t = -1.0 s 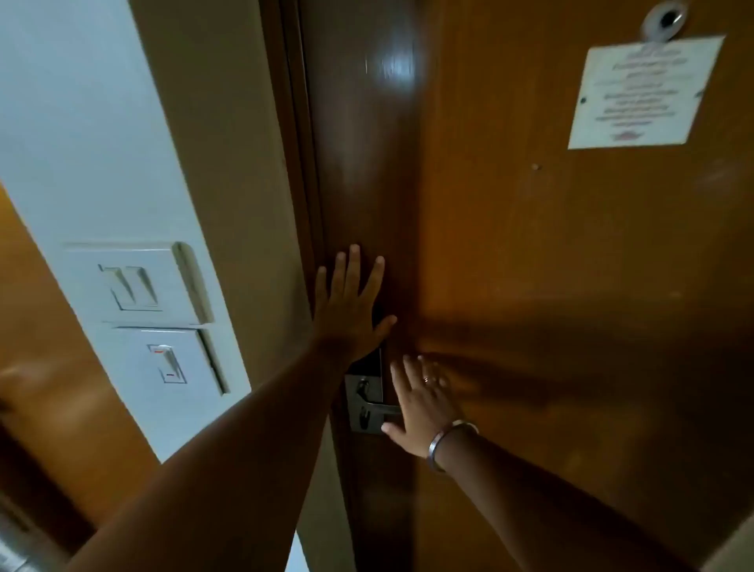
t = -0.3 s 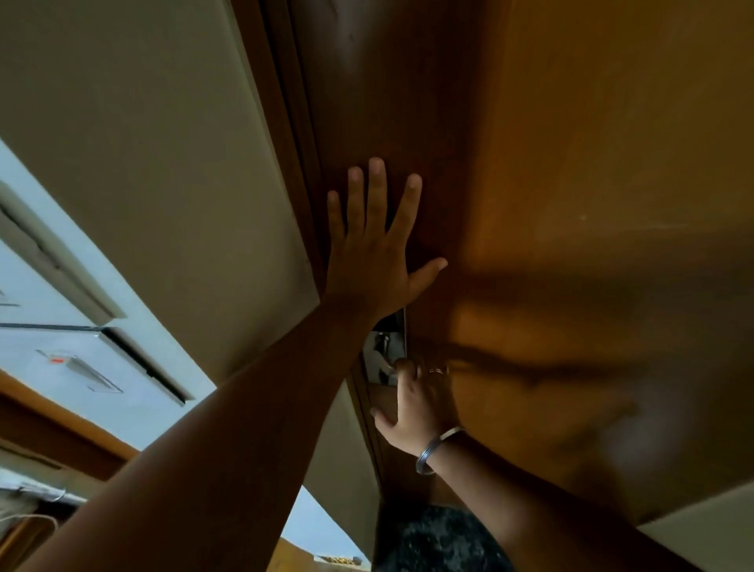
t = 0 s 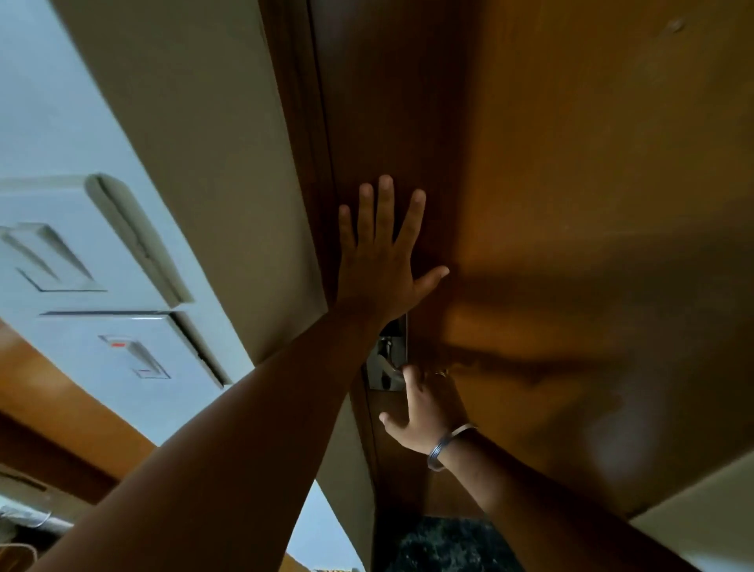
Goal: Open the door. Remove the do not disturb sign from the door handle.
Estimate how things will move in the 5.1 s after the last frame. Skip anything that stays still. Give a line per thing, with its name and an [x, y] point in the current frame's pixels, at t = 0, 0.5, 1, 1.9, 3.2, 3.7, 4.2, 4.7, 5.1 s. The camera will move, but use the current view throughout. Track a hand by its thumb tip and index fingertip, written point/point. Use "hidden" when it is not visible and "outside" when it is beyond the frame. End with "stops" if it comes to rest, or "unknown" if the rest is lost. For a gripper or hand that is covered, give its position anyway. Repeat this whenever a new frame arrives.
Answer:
brown wooden door: [530, 248] [563, 274] [676, 373] hidden hidden hidden hidden hidden hidden
left hand: [445, 263]/[406, 190] [439, 301]/[417, 223] [421, 473]/[427, 357] unknown
right hand: [381, 410]/[398, 372] [395, 451]/[405, 407] outside/[442, 526] unknown

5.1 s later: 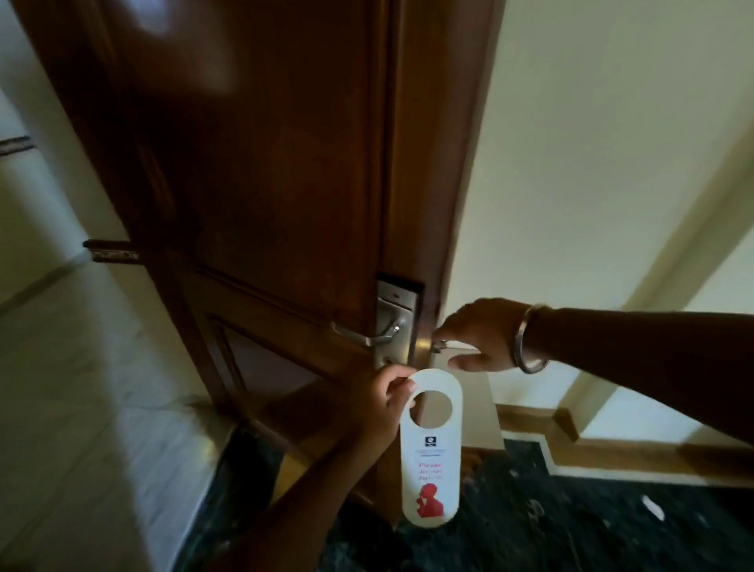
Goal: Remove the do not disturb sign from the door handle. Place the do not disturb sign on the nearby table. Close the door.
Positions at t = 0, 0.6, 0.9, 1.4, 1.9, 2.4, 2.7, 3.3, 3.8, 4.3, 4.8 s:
brown wooden door: [295, 224] [286, 425] [286, 425] [286, 425] [286, 425] [63, 262] [32, 251] outside outside outside outside
white do not disturb sign: [431, 448] [524, 337] [499, 349] [469, 393] [477, 372] [477, 372] [477, 372] [477, 372] hidden hidden hidden
left hand: [411, 382]/[413, 375] [520, 348]/[521, 353] [493, 353]/[495, 358] [457, 403]/[456, 405] [445, 344]/[441, 347] [420, 268]/[394, 247] [417, 269]/[388, 233] [357, 314]/[337, 250] [180, 402]/[121, 327] outside outside
right hand: [448, 364]/[432, 337] [536, 282]/[539, 287] [504, 350]/[504, 349] [472, 392]/[476, 393] [486, 360]/[483, 361] [403, 289]/[390, 283] [385, 268]/[372, 259] [325, 336]/[302, 300] [191, 420]/[167, 364] outside outside

